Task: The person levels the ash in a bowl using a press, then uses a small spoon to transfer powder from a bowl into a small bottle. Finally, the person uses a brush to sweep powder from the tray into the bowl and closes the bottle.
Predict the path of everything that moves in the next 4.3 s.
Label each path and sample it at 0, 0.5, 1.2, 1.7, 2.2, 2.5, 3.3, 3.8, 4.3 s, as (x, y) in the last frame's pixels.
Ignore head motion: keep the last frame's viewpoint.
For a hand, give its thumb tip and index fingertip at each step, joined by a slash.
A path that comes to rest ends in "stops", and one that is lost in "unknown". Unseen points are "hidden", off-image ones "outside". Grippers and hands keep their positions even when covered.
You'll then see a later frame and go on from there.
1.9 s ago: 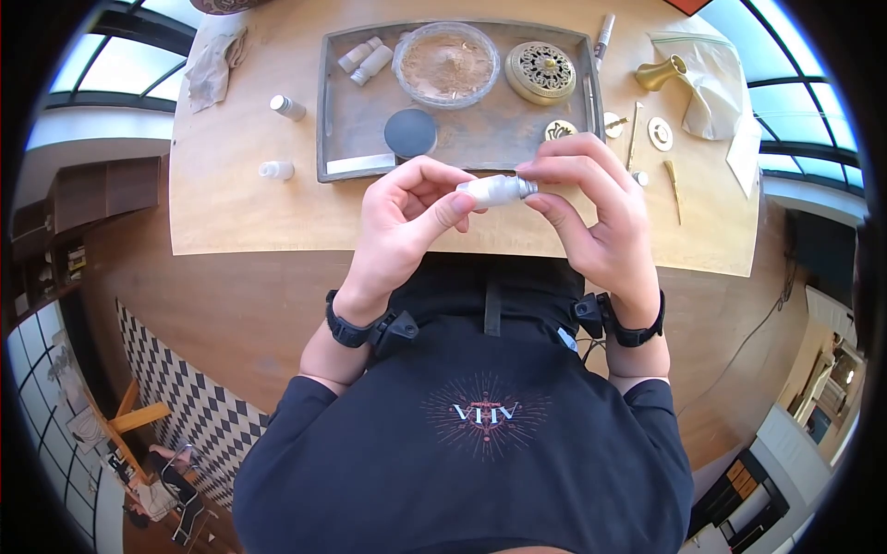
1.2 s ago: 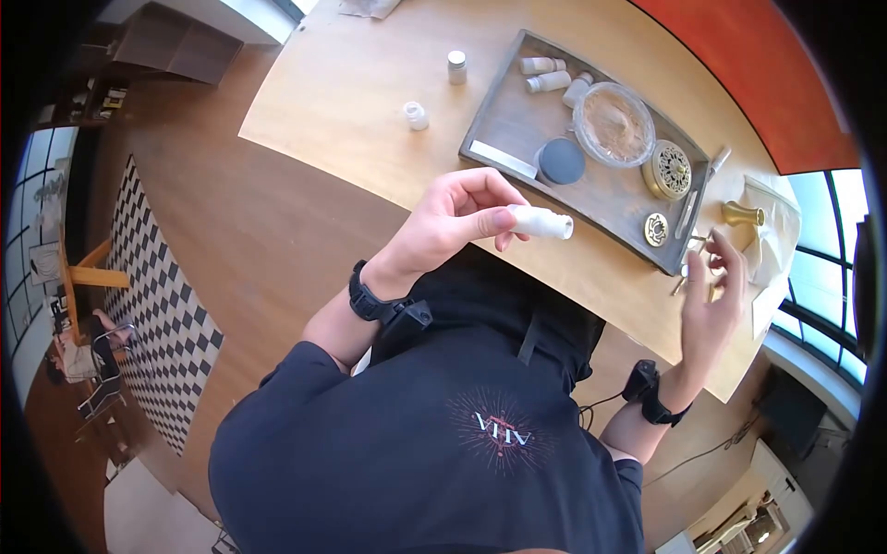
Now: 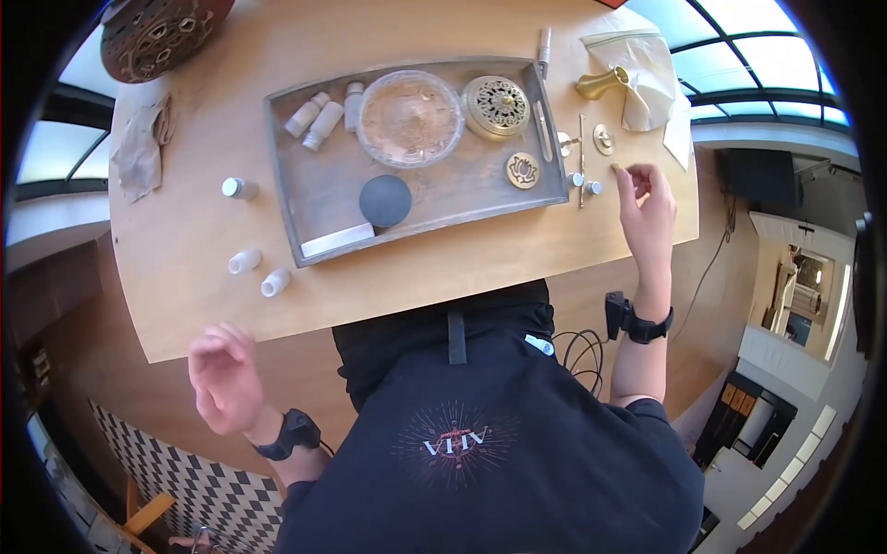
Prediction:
long brass spatula: (582, 159) (579, 152) (650, 146) (462, 129) (468, 126) (480, 118) (486, 82) (511, 71) (487, 56)
left hand: (198, 394)/(218, 332) (552, 359)/(545, 342) (586, 301)/(573, 311) (581, 295)/(567, 308) stops
right hand: (619, 171)/(626, 171) (590, 193)/(600, 197) (679, 172)/(675, 172) (527, 124)/(528, 118) (533, 115)/(533, 110) (550, 107)/(550, 104) (575, 79)/(575, 76) (580, 73)/(584, 74) (555, 59)/(560, 63)

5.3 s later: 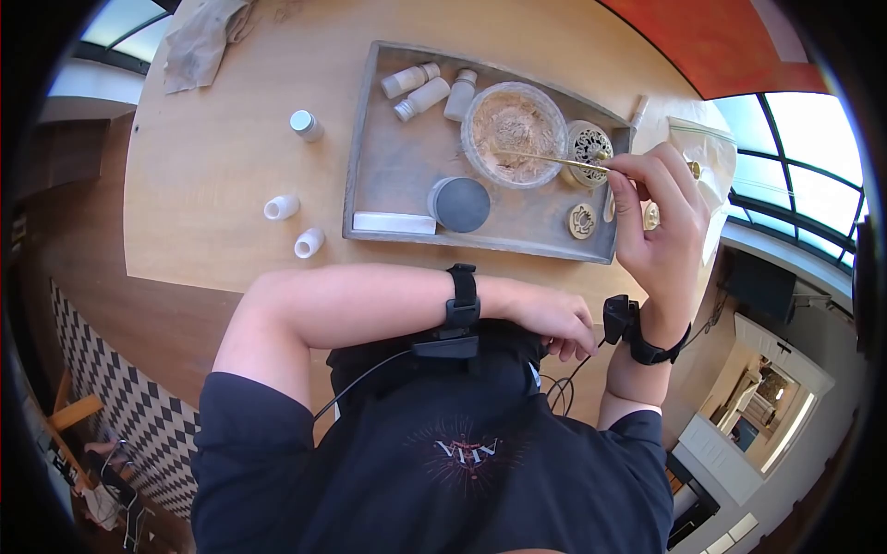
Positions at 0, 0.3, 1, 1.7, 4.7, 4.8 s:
long brass spatula: (561, 161) (555, 160) (574, 115) (623, 115) (622, 202) (626, 191)
right hand: (616, 175)/(617, 169) (608, 174)/(610, 165) (631, 139)/(632, 137) (662, 145)/(663, 143) (667, 225)/(669, 231) (670, 219)/(670, 227)

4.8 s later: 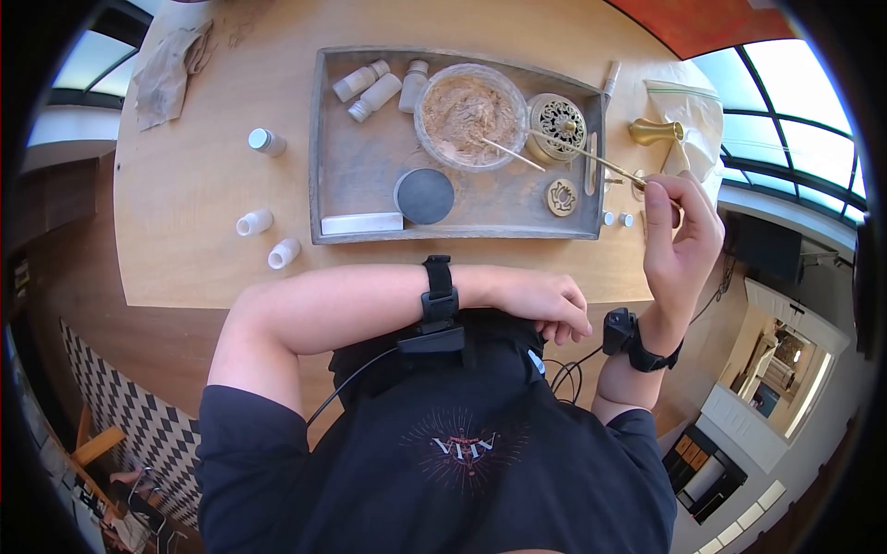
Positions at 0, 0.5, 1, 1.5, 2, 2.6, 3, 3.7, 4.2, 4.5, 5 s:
long brass spatula: (596, 158) (622, 164) (621, 159) (622, 162) (596, 157) (609, 177) (600, 167) (655, 203) (618, 194) stops
brass-handled brush: hidden hidden hidden hidden hidden hidden hidden (660, 234) (660, 234) (647, 234) (678, 217)
right hand: (648, 182)/(649, 191) (647, 171)/(641, 183) (646, 165)/(640, 179) (646, 173)/(644, 185) (639, 181)/(642, 197) (635, 194)/(642, 206) (633, 191)/(643, 204) (677, 226)/(673, 233) (653, 237)/(654, 235) (649, 249)/(652, 250) (676, 248)/(672, 249)

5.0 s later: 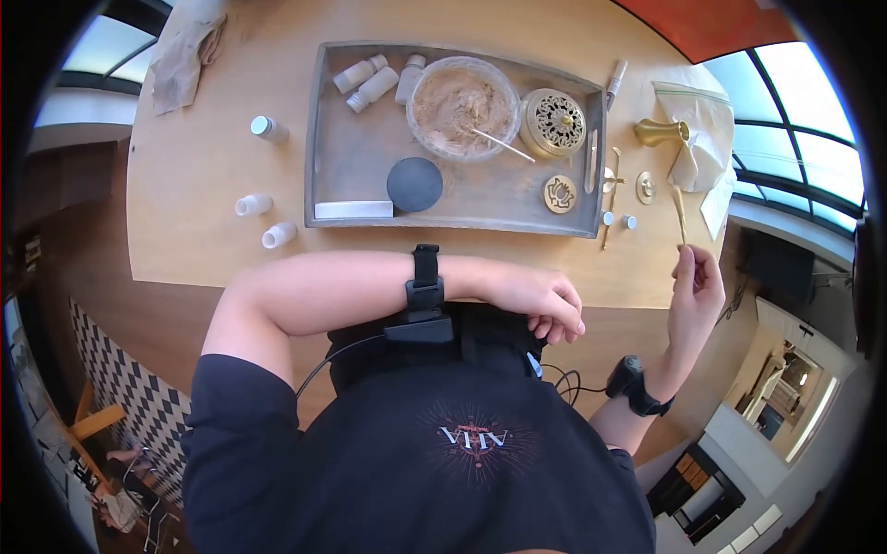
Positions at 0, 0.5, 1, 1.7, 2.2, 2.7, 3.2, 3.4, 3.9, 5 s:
brass-handled brush: (681, 217) (563, 173) (553, 165) (545, 153) (543, 164) (555, 164) (560, 110) (548, 152) (552, 156) (553, 165)
left hand: (579, 330)/(564, 343) (581, 329)/(564, 344) (581, 329)/(564, 343) (583, 312)/(568, 343) (561, 325)/(563, 342) stops
right hand: (679, 252)/(675, 253) (600, 212)/(605, 212) (592, 201)/(596, 200) (586, 176)/(592, 174) (593, 174)/(595, 172) (606, 168)/(609, 167) (605, 129)/(609, 134) (592, 163)/(598, 167) (598, 170)/(602, 172) (593, 174)/(595, 183)

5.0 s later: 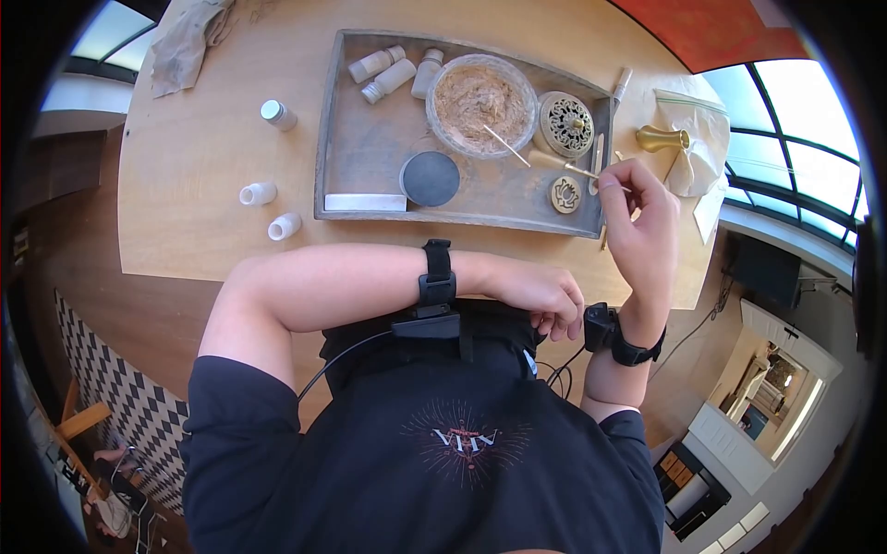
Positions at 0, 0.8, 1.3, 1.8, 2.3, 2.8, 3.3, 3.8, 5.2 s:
brass-handled brush: (571, 168) (568, 166) (565, 168) (503, 172) (484, 153) (459, 155) (468, 158) (481, 145) (543, 93)
right hand: (605, 178)/(605, 187) (602, 174)/(600, 183) (604, 182)/(607, 192) (547, 186)/(553, 182) (531, 158)/(537, 159) (504, 161)/(511, 156) (511, 170)/(520, 171) (529, 148)/(533, 146) (583, 113)/(585, 119)

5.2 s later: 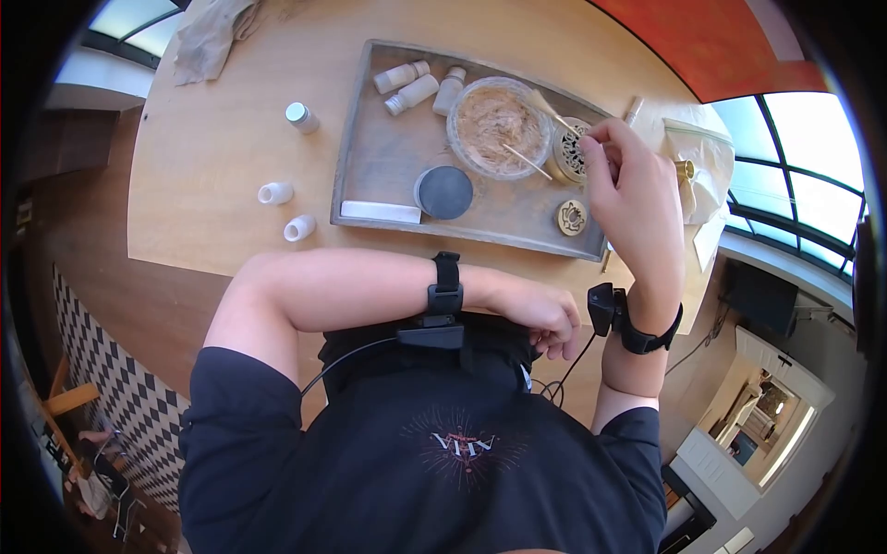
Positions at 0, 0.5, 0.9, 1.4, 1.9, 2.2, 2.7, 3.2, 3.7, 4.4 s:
brass-handled brush: (560, 119) (573, 147) (573, 163) (571, 191) (570, 193) (545, 193) (521, 209) (576, 203) (585, 185) (573, 202)
right hand: (596, 142)/(597, 147) (601, 170)/(602, 176) (598, 192)/(600, 199) (599, 219)/(604, 225) (592, 224)/(596, 228) (572, 228)/(576, 229) (557, 223)/(560, 222) (608, 224)/(611, 228) (612, 209)/(614, 213) (606, 219)/(607, 222)

